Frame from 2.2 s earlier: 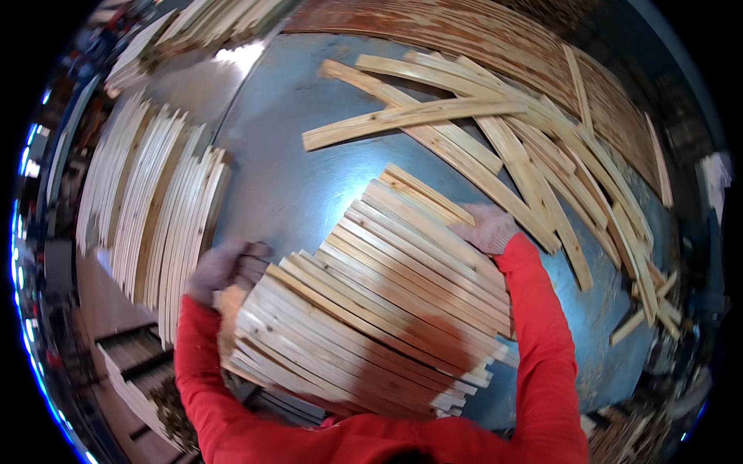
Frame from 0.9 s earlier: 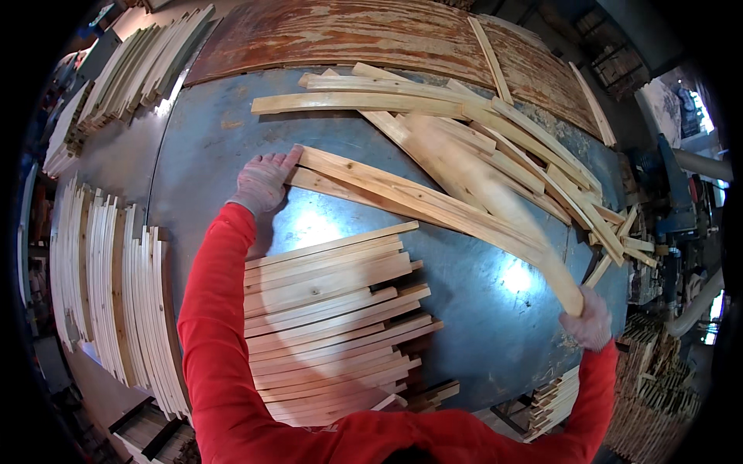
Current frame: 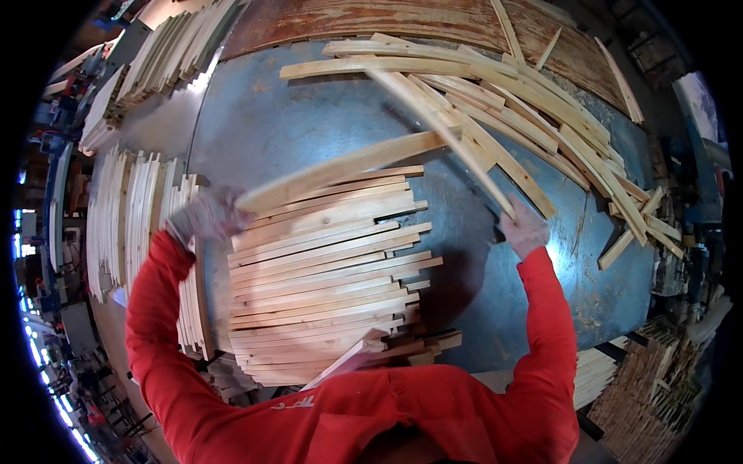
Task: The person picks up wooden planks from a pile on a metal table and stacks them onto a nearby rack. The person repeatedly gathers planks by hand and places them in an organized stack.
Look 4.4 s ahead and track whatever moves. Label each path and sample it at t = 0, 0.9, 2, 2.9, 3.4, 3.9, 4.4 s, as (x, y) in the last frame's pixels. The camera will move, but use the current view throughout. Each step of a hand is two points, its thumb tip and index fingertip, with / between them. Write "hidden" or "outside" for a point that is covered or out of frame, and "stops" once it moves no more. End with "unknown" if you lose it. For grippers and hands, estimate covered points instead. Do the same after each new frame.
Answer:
large batch of pale wooden slats: (325, 278) (325, 278) (322, 271) (335, 257) (327, 303) (338, 293) (338, 293)
long yellowish wooden plank: (447, 133) (558, 300) stops
wide pale wooden plank: (499, 157) (508, 261) (389, 337) (411, 271) (410, 296) (415, 301) (415, 301)
left hand: (249, 225)/(252, 209) (417, 337)/(431, 312) (331, 380)/(323, 340) (248, 203)/(239, 201) (250, 315)/(227, 310) (292, 253)/(281, 236) (266, 240)/(261, 215)
right hand: (503, 216)/(510, 198) (483, 325)/(489, 301) (410, 334)/(418, 327) (398, 313)/(416, 292) (428, 306)/(443, 285) (431, 323)/(445, 304) (332, 386)/(331, 353)

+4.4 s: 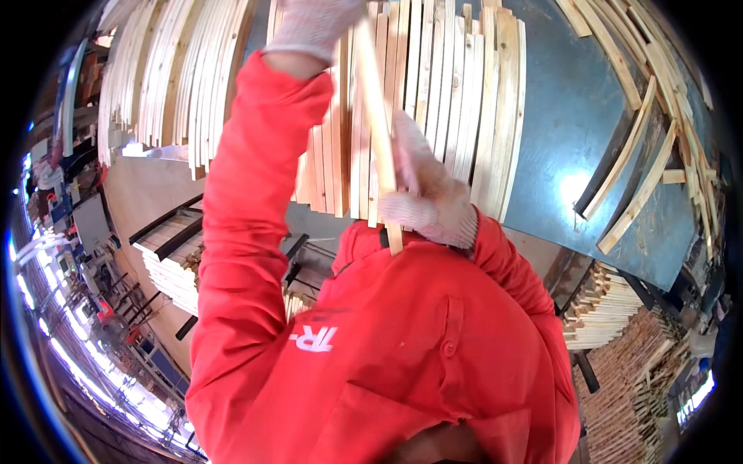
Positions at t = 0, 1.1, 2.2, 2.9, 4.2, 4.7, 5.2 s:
pair of thin wooden slats: (378, 128) (336, 131) (177, 258) hidden hidden hidden hidden
short pale wooden slat: hidden hidden hidden hidden (451, 115) (240, 171) (154, 310)
left hand: outside (186, 18)/(148, 14) (173, 267)/(174, 265) (308, 105)/(278, 76) (483, 76)/(448, 24) (238, 117)/(247, 88) (173, 302)/(174, 303)
right hand: (399, 193)/(405, 142) (343, 195)/(348, 114) (219, 261)/(209, 240) (478, 118)/(501, 111) (451, 128)/(459, 107) (439, 133)/(466, 103) (484, 104)/(503, 87)

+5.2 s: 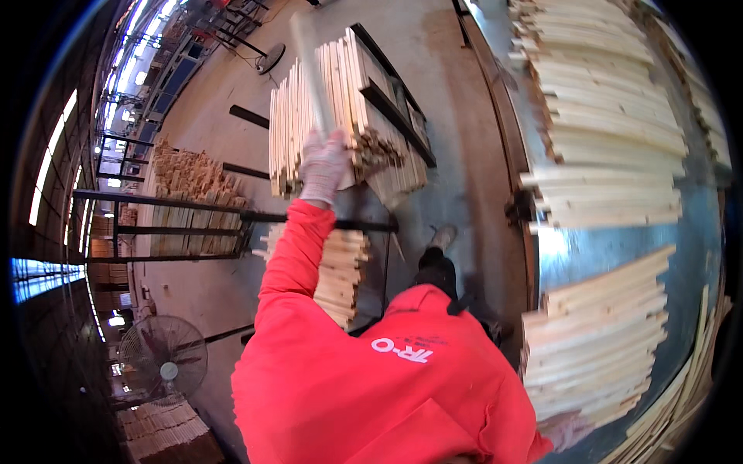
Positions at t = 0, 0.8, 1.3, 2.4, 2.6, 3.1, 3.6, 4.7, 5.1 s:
large batch of pale wooden slats: (594, 348) (594, 348) (584, 361) (640, 358) hidden (605, 348) (601, 351) (601, 388) (601, 388)
small bunch of knotty wooden slats: hidden hidden hidden hidden hidden hidden hidden (619, 336) (624, 358)
short reddish wooden slat: hidden hidden hidden hidden hidden hidden hidden (610, 415) (634, 362)
left hand: (343, 136)/(335, 132) (392, 109)/(393, 101) (593, 335)/(612, 296) (670, 348)/(679, 307) unknown
right hand: (584, 409)/(593, 412) (558, 433)/(559, 447) (563, 408)/(564, 415) (621, 407)/(631, 406) unknown

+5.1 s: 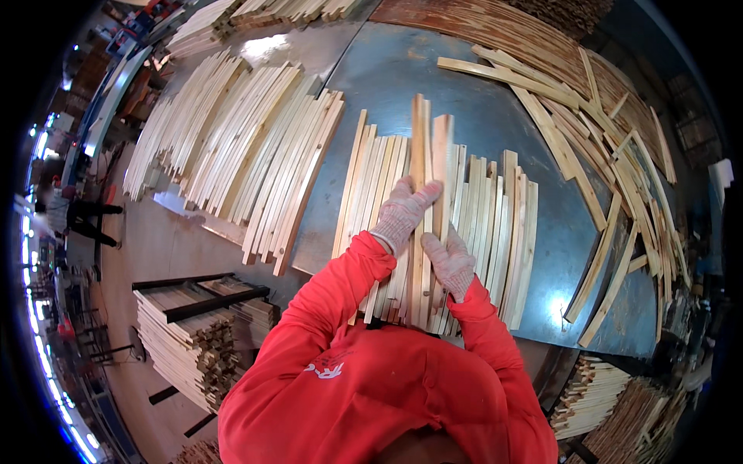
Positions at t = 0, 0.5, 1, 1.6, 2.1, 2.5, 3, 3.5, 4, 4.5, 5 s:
small bunch of knotty wooden slats: (425, 209) (409, 213) (422, 203) (413, 217) (416, 221) (356, 221) (338, 229) (309, 242) (306, 248) (325, 279) (152, 312)
short reddish wooden slat: (442, 191) (428, 187) (410, 181) (447, 214) (459, 223) (458, 223) (456, 224) (459, 231) (465, 192) (298, 281) hidden
left hand: (435, 182)/(415, 180) (401, 171)/(394, 179) (399, 156)/(397, 121) (432, 177)/(430, 182) (430, 223)/(436, 212) (370, 230)/(372, 208) (348, 236)/(352, 220) (314, 245)/(322, 229) (307, 254)/(314, 230) (299, 298)/(302, 248) (167, 337)/(149, 332)
right hand: (426, 238)/(436, 216) (429, 255)/(432, 223) (447, 226)/(434, 210) (445, 231)/(442, 198) (458, 179)/(455, 156) (444, 226)/(471, 201) (432, 237)/(455, 219) (440, 240)/(453, 236) (501, 236)/(496, 217) (286, 265)/(268, 248) (144, 333)/(133, 317)

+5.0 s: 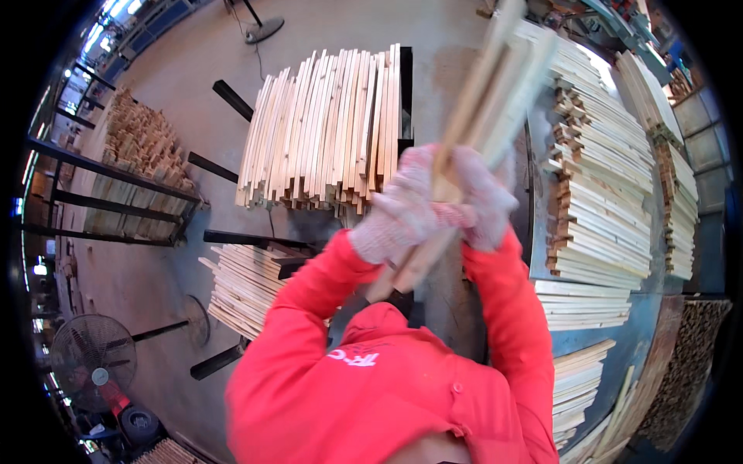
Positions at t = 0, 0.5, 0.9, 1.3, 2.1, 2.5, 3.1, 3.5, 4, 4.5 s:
small bunch of knotty wooden slats: (464, 157) (357, 125) (360, 130) (383, 140) hidden hidden hidden hidden hidden hidden
left hand: (454, 220)/(433, 154) (359, 125)/(328, 110) (367, 107)/(339, 114) (364, 128)/(347, 125) (546, 381)/(556, 352) (548, 380)/(553, 350) (564, 382)/(576, 358) (588, 387)/(589, 381) (588, 382)/(587, 377) (592, 374)/(591, 368)
right hand: (459, 170)/(476, 136) (413, 145)/(423, 136) (492, 235)/(495, 226) (467, 269)/(478, 256) (524, 423)/(521, 432) (530, 408)/(530, 415) (540, 417)/(539, 411) (536, 421)/(539, 422) (533, 432)/(526, 423) (536, 416)/(534, 419)

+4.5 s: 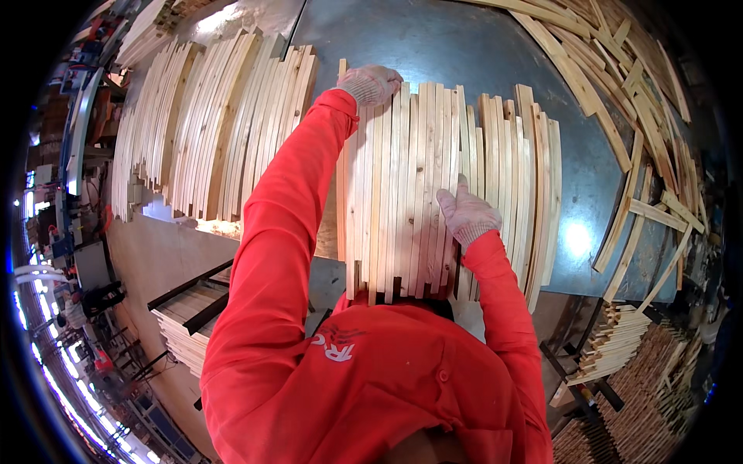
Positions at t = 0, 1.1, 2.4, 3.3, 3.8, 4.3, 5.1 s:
small bunch of pinkish wooden slats: hidden (535, 236) (507, 173) (475, 179) (523, 203) (536, 204) (184, 300)
left hand: (397, 85)/(395, 82) (385, 56)/(382, 57) (432, 101)/(422, 77) (475, 47)/(435, 29) (415, 96)/(401, 82) (99, 135)/(101, 106) (242, 354)/(224, 341)
right hand: (445, 193)/(466, 178) (515, 238)/(532, 212) (496, 210)/(493, 195) (443, 243)/(453, 205) (486, 246)/(492, 223) (510, 220)/(516, 175) (196, 316)/(187, 286)

